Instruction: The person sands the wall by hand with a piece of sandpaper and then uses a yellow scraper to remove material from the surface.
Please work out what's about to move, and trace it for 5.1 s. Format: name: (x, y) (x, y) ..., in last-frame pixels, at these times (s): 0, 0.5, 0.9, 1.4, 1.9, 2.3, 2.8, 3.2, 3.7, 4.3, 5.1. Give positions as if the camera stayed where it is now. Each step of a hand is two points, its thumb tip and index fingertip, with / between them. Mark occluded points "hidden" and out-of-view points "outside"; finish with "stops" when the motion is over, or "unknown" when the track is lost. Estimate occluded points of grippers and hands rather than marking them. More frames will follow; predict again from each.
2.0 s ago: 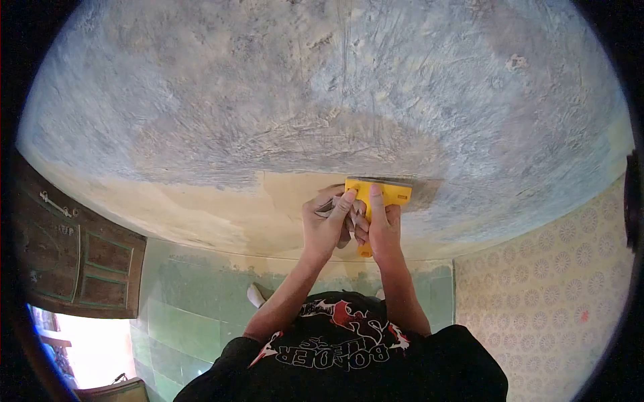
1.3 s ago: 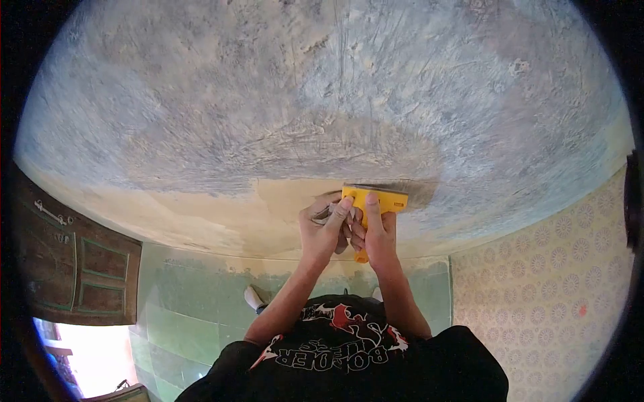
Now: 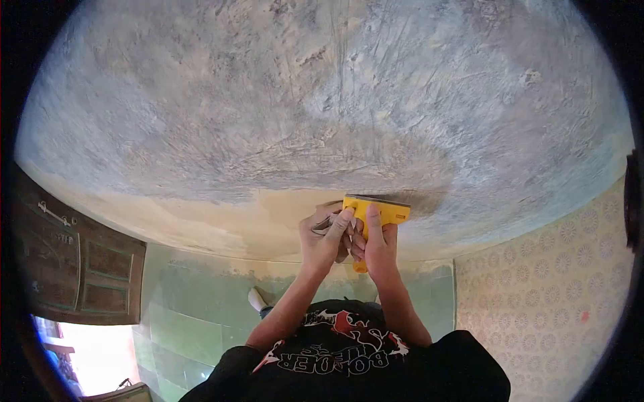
yellow scraper: (370, 214) (371, 213) (371, 211) (370, 212) (370, 212) (372, 213) (373, 215) (366, 227) (242, 262) (201, 303) (225, 334)
folded piece of sandpaper: (323, 226) (323, 225) (322, 222) (321, 223) (322, 224) (324, 225) (325, 225) (322, 233) (214, 281) (179, 328) (187, 339)
left hand: (347, 209)/(352, 207) (346, 208)/(351, 206) (347, 207)/(351, 203) (344, 209)/(350, 207) (348, 210)/(353, 207) (346, 209)/(351, 205) (349, 212)/(353, 208) (339, 222)/(343, 232) (222, 266)/(230, 278) (185, 316)/(196, 324) (200, 337)/(209, 343)
right hand: (372, 205)/(360, 225) (373, 204)/(361, 224) (373, 203)/(363, 222) (371, 203)/(363, 227) (373, 203)/(363, 225) (373, 206)/(362, 225) (373, 208)/(361, 223) (363, 221)/(356, 238) (241, 264)/(246, 275) (204, 316)/(213, 319) (224, 348)/(228, 349)

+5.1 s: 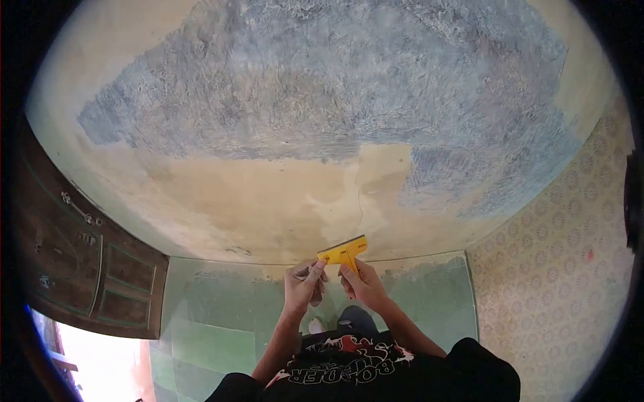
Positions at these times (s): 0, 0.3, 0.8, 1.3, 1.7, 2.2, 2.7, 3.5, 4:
yellow scraper: (345, 254) (345, 248) (304, 218) (243, 217) (154, 221) (147, 214) (130, 196) (137, 195) (134, 200)
folded piece of sandpaper: (304, 273) (305, 265) (271, 247) (219, 249) (141, 248) (132, 236) (115, 211) (125, 197) (124, 202)
left hand: (321, 264)/(326, 272) (323, 255)/(327, 257) (284, 231)/(289, 234) (226, 232)/(233, 234) (145, 233)/(152, 235) (136, 225)/(140, 226) (120, 202)/(124, 204) (129, 194)/(134, 196) (126, 199)/(135, 197)
right hand: (344, 268)/(342, 275) (345, 258)/(342, 267) (305, 229)/(305, 237) (244, 226)/(246, 234) (155, 229)/(159, 234) (147, 223)/(150, 226) (127, 204)/(131, 207) (130, 200)/(136, 207) (126, 202)/(132, 212)

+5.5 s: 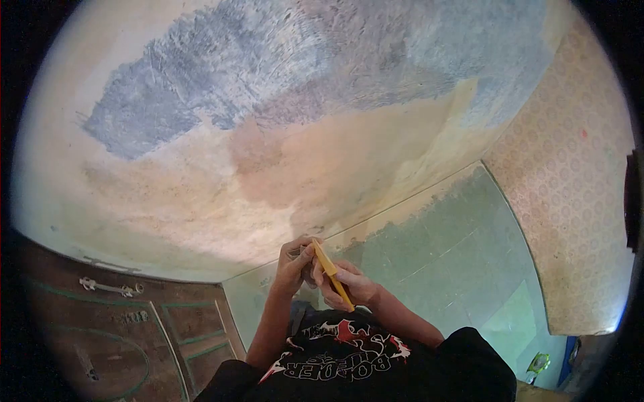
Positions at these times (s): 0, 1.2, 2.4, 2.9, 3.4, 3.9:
yellow scraper: (330, 271) (273, 160) (225, 132) (231, 129) (233, 130) (228, 128)
folded piece of sandpaper: (296, 252) (239, 176) (197, 162) stops
left hand: (309, 245)/(319, 241) (247, 165)/(256, 164) (206, 146)/(211, 142) (213, 143)/(217, 142) stops
right hand: (338, 264)/(318, 280) (270, 155)/(262, 174) (220, 130)/(219, 148) (224, 128)/(227, 148) (225, 129)/(228, 150) (219, 126)/(223, 148)

